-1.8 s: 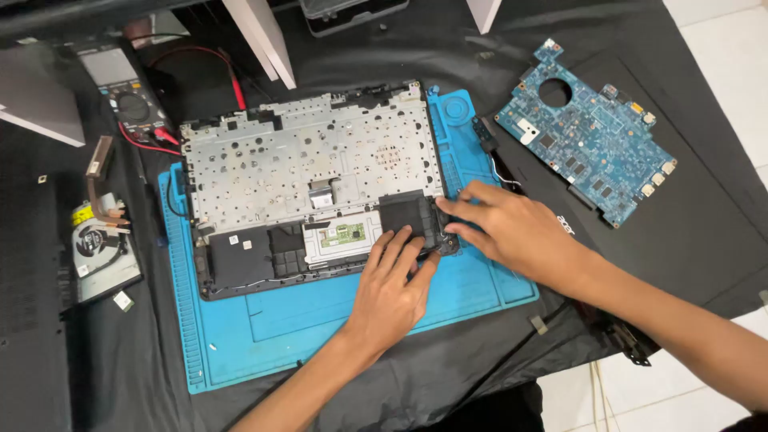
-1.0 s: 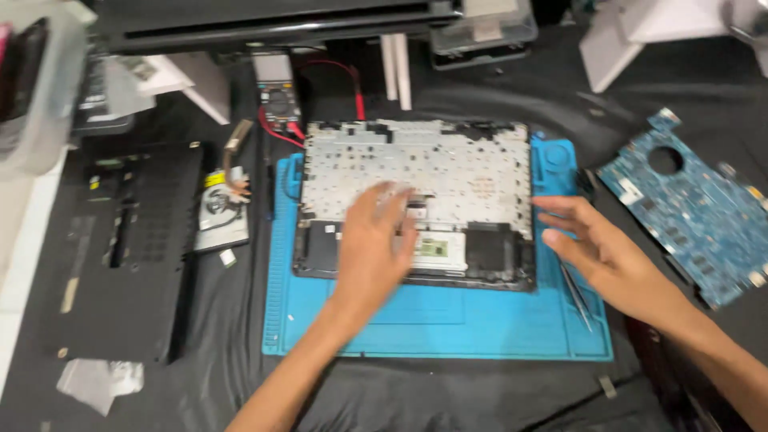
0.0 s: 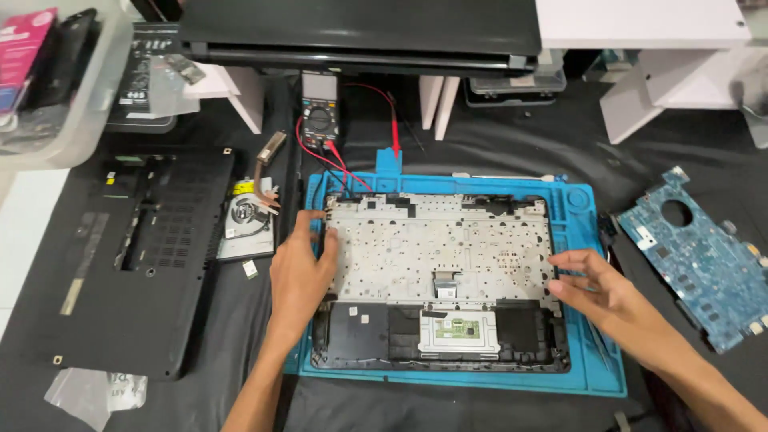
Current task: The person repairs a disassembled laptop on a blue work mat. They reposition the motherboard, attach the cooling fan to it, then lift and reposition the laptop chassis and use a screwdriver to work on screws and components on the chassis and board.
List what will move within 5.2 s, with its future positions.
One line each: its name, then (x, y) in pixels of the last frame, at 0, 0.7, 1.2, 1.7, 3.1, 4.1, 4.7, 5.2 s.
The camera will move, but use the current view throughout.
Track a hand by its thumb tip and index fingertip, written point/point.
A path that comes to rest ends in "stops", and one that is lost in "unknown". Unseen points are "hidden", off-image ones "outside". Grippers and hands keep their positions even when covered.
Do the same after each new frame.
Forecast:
laptop palmrest chassis with silver keyboard plate: (438, 282) (440, 277) (445, 265) (445, 265) (443, 279) (716, 292) outside (759, 323)
blue laptop motherboard: (701, 262) (701, 262) (691, 235) (696, 214) (377, 215) (613, 193) (639, 259) (538, 244)
left hand: (331, 231)/(317, 213) (339, 221)/(324, 206) (428, 235)/(432, 215) (443, 250)/(450, 243) (317, 235)/(315, 219) (511, 187)/(505, 157) (548, 249)/(543, 227) (464, 254)/(459, 233)
right hand: (557, 287)/(551, 266) (571, 311)/(556, 280) (638, 238)/(661, 193) (653, 269)/(705, 194) (548, 277)/(556, 236) outside outside unknown

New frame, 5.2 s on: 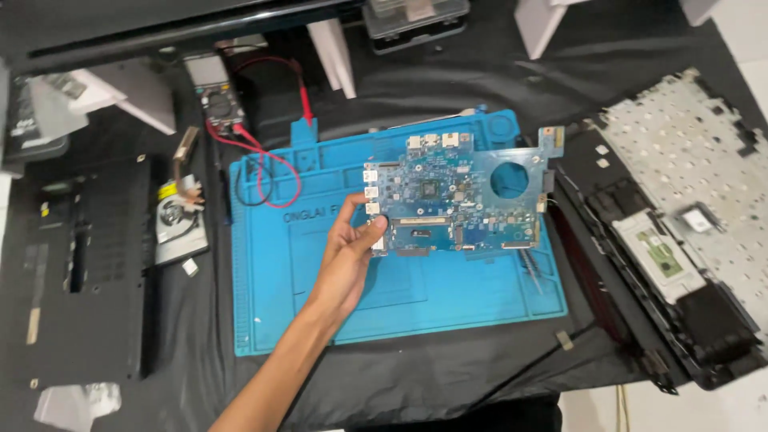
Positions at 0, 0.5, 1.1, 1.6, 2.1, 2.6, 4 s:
laptop palmrest chassis with silver keyboard plate: (654, 217) (562, 189) stops
blue laptop motherboard: (456, 196) (407, 210) (308, 250) (291, 256) (291, 256) (291, 256) (317, 249)
copper heat pipe heatsink: (179, 172) (179, 172) (179, 172) (179, 172) (187, 175) (186, 177) (330, 215)
left hand: (385, 220)/(381, 197) (345, 230)/(340, 215) (221, 232)/(211, 219) (145, 203)/(122, 187) (113, 217)/(81, 184) (93, 227)/(56, 193) (291, 272)/(277, 230)

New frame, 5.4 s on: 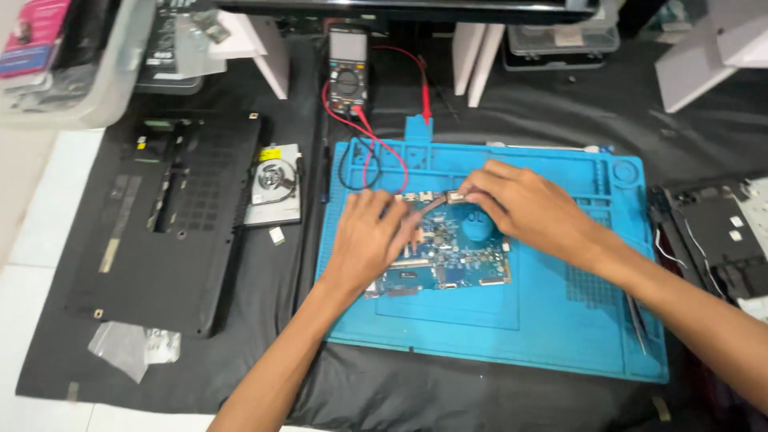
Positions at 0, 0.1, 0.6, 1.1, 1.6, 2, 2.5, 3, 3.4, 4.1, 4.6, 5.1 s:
black screwdriver with blue cap: (325, 170) (325, 170) (315, 148) (439, 137) (502, 124) (497, 124) stops
left hand: (421, 229)/(412, 211) (379, 199)/(367, 194) (325, 192)/(317, 178) (378, 199)/(361, 174) (388, 172)/(415, 150) (378, 160)/(381, 150) (385, 169)/(387, 157) (342, 174)/(357, 158) (352, 183)/(371, 164) (344, 180)/(359, 165) (350, 173)/(365, 154) (383, 173)/(386, 159)
right hand: (469, 197)/(465, 196) (443, 193)/(441, 191) (382, 158)/(372, 150) (426, 165)/(424, 147) (498, 137)/(489, 122) (498, 138)/(484, 124) (498, 137)/(486, 123) (493, 127)/(483, 116) (493, 130)/(481, 122) stops

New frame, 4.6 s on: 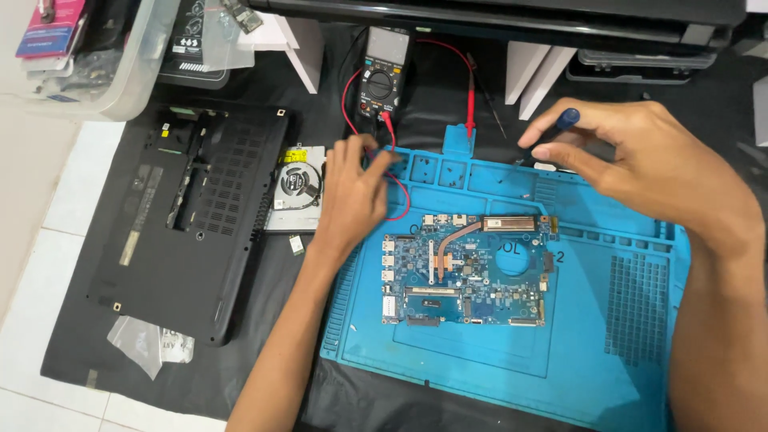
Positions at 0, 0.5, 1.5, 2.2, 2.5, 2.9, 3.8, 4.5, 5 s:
black screwdriver with blue cap: (544, 138) (548, 139) (543, 140) (543, 142) (511, 136) (468, 149) (476, 146) (478, 146) (482, 144)
left hand: (374, 179)/(391, 159) (410, 181)/(415, 165) (367, 185)/(390, 168) (364, 188)/(374, 186) (372, 187)/(388, 180) (379, 187)/(390, 182) (407, 181)/(401, 173) (411, 181)/(400, 173) (420, 184)/(407, 170)
right hand: (546, 153)/(532, 136) (550, 154)/(537, 136) (545, 155)/(530, 138) (544, 155)/(531, 139) (512, 150)/(506, 129) (471, 161)/(462, 143) (482, 153)/(477, 134) (485, 155)/(480, 134) (482, 149)/(483, 131)

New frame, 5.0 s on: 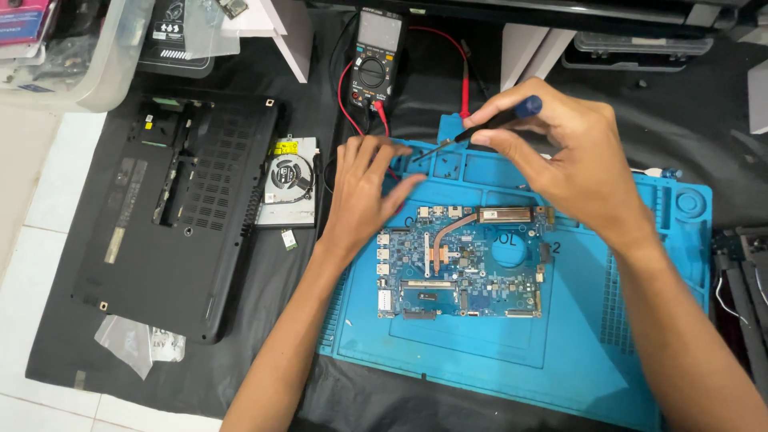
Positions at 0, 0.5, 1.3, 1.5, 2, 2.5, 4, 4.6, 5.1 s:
black screwdriver with blue cap: (480, 128) (524, 101) (526, 102) (526, 102) (527, 103) (528, 101) (469, 181) (457, 201) (460, 206)
left hand: (415, 173)/(402, 158) (399, 176)/(407, 153) (401, 185)/(410, 167) (403, 183)/(413, 164) (409, 175)/(413, 154) (407, 179)/(424, 154) (411, 197)/(404, 190) (431, 262)/(409, 206) (429, 261)/(414, 197)
right hand: (480, 134)/(481, 115) (528, 104)/(532, 82) (528, 107)/(531, 87) (527, 108)/(527, 88) (527, 106)/(530, 86) (529, 105)/(532, 85) (469, 187)/(518, 121) (464, 210)/(493, 172) (457, 219)/(482, 179)

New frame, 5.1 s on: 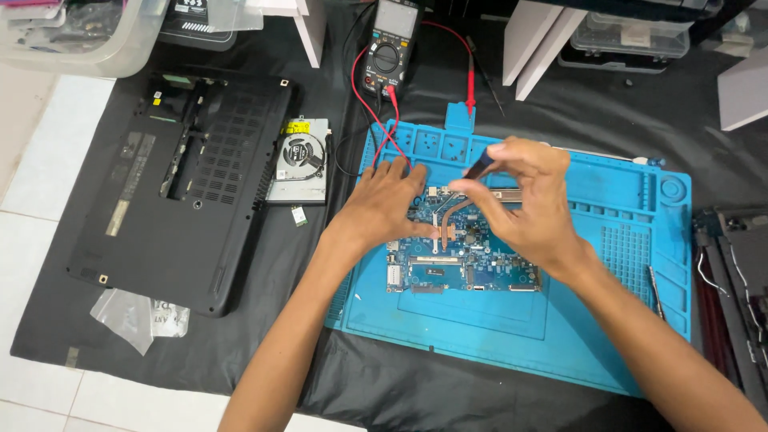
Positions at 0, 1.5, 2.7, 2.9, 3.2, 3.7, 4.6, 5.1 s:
black screwdriver with blue cap: (473, 175) (466, 176) (569, 101) (573, 101) (566, 104) (541, 136) (547, 134) (485, 219)
left hand: (432, 238)/(420, 178) (431, 240)/(413, 190) (430, 136)/(432, 129) (433, 140)/(436, 134) (422, 159)/(420, 160) (404, 164)/(408, 164) (414, 168)/(417, 171) (438, 238)/(432, 167)
right hand: (468, 190)/(496, 148) (475, 181)/(501, 158) (573, 96)/(624, 62) (577, 96)/(638, 63) (585, 101)/(667, 71) (566, 129)/(646, 120) (572, 131)/(661, 109) (493, 228)/(518, 191)

